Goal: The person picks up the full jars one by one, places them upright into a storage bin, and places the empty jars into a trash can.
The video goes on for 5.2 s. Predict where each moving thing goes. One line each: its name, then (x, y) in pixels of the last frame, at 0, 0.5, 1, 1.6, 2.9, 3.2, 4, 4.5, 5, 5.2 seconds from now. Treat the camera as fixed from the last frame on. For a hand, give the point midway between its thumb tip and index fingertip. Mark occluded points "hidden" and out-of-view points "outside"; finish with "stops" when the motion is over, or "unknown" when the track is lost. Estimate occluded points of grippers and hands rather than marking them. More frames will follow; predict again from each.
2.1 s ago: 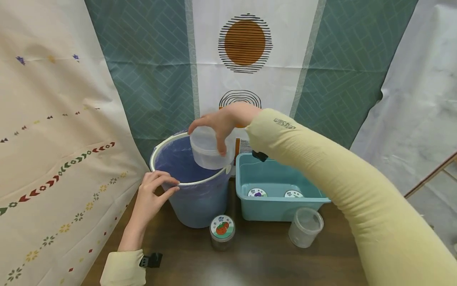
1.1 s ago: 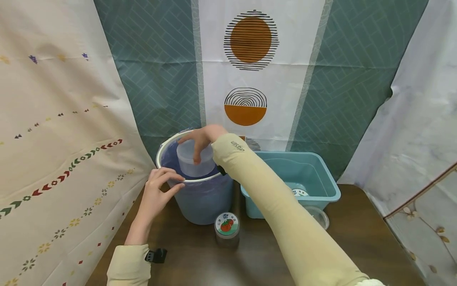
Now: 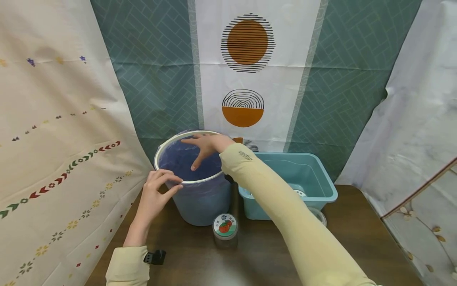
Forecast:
tall clear plastic jar: (319, 217) (319, 217) (319, 217) (319, 217) (319, 217) (303, 222) (302, 224) (300, 232) (298, 235) (297, 235)

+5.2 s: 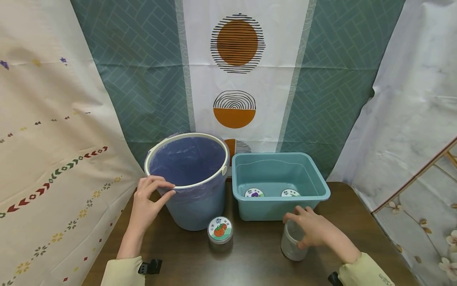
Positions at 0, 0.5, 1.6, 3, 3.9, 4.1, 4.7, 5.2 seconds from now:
tall clear plastic jar: (294, 240) (290, 235) (251, 194) (206, 149) (191, 155) (189, 163) (201, 160) (210, 156)
right hand: (290, 237) (284, 232) (241, 187) (191, 144) (177, 150) (175, 159) (188, 156) (197, 151)

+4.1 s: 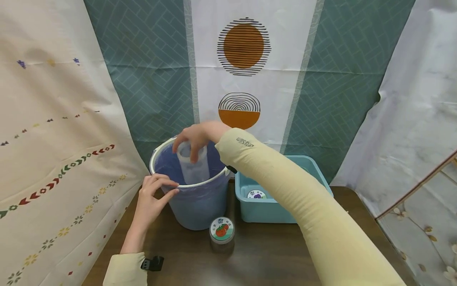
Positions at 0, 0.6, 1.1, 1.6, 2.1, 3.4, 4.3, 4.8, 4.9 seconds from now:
tall clear plastic jar: (193, 162) (205, 160) (214, 156) hidden hidden hidden hidden hidden hidden
right hand: (180, 158) (193, 156) (202, 151) (203, 147) (204, 149) (214, 174) (211, 221) (211, 237) (212, 239)

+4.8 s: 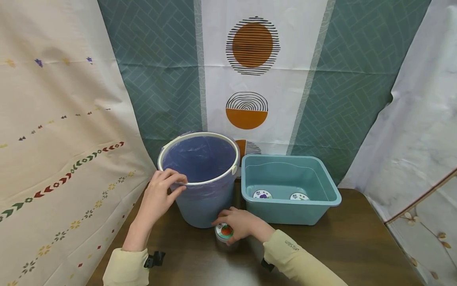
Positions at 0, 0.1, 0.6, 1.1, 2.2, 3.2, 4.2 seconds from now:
clear jar with orange fruit label lid: (226, 235) (226, 236) (229, 239) (230, 242) (233, 241) (237, 232) (231, 172)
right hand: (217, 235) (217, 237) (221, 240) (223, 243) (225, 244) (231, 238) (222, 172)

